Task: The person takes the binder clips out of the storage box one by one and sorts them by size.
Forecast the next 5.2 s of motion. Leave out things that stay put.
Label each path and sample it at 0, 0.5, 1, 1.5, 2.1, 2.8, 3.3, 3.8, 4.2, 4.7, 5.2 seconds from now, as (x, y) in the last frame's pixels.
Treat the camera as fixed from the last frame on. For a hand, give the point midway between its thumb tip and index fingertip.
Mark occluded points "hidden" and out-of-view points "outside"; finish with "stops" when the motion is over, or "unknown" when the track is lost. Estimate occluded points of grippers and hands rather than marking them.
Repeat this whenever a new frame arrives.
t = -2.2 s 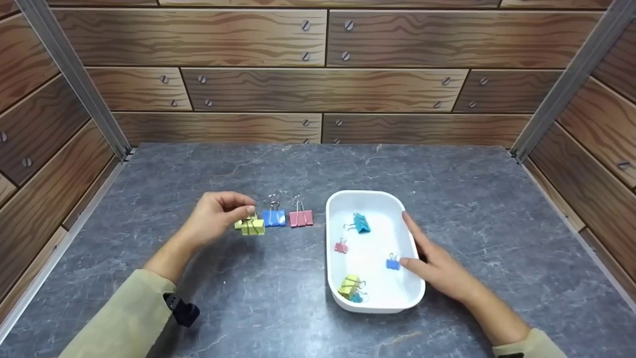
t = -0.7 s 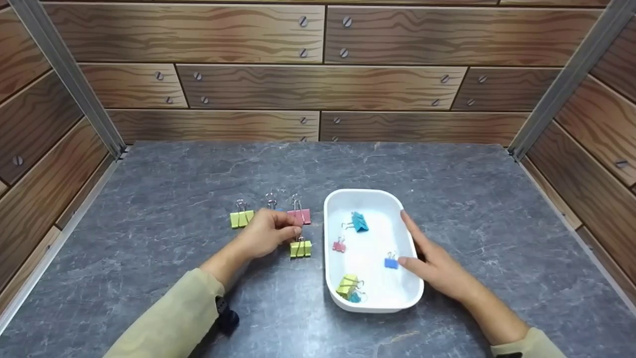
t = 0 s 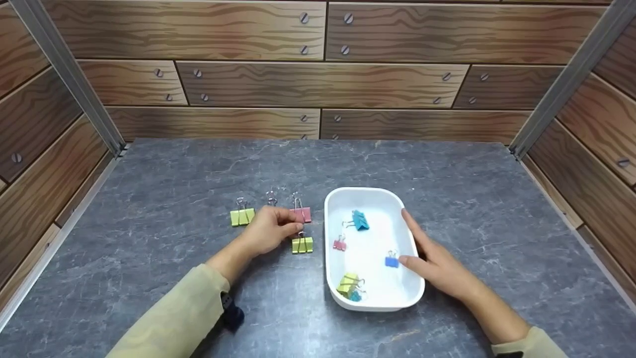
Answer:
medium yellow binder clip: (348, 284) (348, 284) (348, 284) (348, 284) (348, 284) (348, 284) (348, 284) (348, 284) (347, 288) (356, 280) (365, 264)
small teal binder clip: (355, 296) (355, 296) (355, 296) (355, 296) (355, 296) (355, 296) (355, 296) (355, 296) (359, 297) (367, 295) (368, 296)
left hand: (313, 231) (312, 229) (307, 227) (313, 208) (366, 236) (371, 276) (368, 282) (369, 286) (370, 286) (376, 274) (381, 256)

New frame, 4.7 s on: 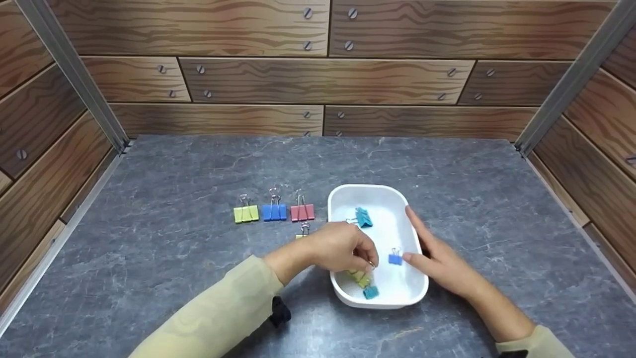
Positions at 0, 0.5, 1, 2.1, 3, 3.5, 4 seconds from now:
medium yellow binder clip: (360, 277) (369, 261) (371, 246) (309, 212) (278, 230) (274, 240) (273, 240)
left hand: (380, 272) (385, 253) (383, 238) (319, 204) (290, 220) (287, 230) (286, 229)

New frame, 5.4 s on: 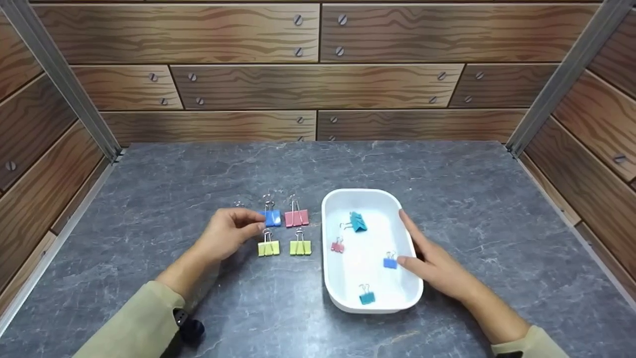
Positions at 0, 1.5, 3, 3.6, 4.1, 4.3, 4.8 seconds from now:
medium teal binder clip: (358, 222) (358, 222) (358, 222) (363, 230) (365, 216) (354, 210) (302, 203)
left hand: (276, 227) (373, 209) (365, 224) (374, 223) (375, 211) (366, 203) (316, 195)

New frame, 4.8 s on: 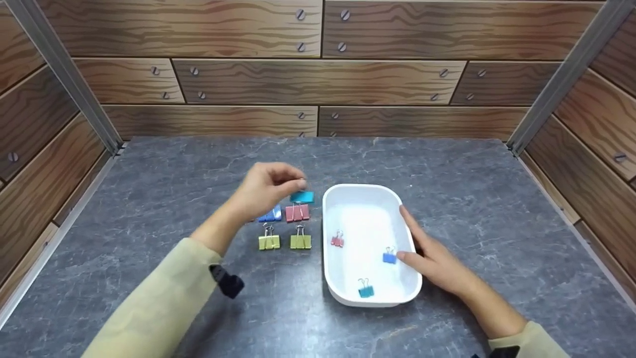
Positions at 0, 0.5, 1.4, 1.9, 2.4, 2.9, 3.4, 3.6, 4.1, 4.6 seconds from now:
medium teal binder clip: (302, 197) (262, 207) (232, 234) (235, 242) stops
left hand: (316, 190) (276, 200) (249, 219) (251, 228) (252, 228) (252, 229) (252, 228) (252, 227) (244, 218) (269, 207)

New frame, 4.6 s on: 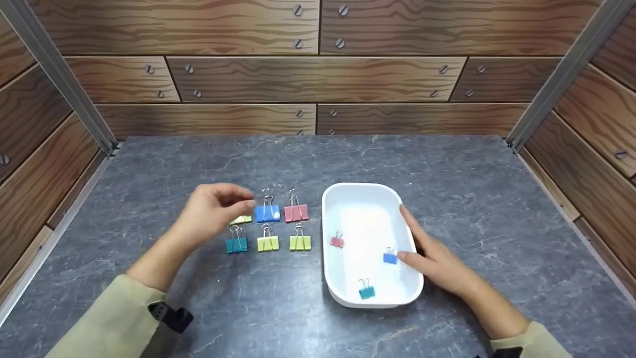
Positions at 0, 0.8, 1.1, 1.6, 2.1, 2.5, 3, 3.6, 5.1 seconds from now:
small blue binder clip: (390, 259) (390, 259) (390, 259) (390, 259) (390, 259) (390, 259) (390, 260) (393, 228) (315, 203)
left hand: (268, 208) (385, 225) (397, 231) (400, 244) (400, 252) (399, 255) (396, 254) (397, 225) (322, 202)

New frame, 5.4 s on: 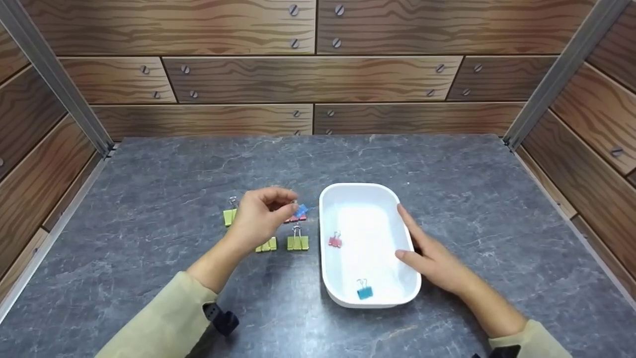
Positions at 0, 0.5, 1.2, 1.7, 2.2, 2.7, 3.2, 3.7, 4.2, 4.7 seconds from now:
small blue binder clip: (301, 210) (293, 239) (296, 267) (299, 269) (298, 268) (299, 270) (299, 270) hidden hidden hidden
left hand: (309, 208) (304, 233) (311, 260) (311, 262) (310, 259) (316, 238) (374, 254) (377, 273) (375, 284) (374, 288)

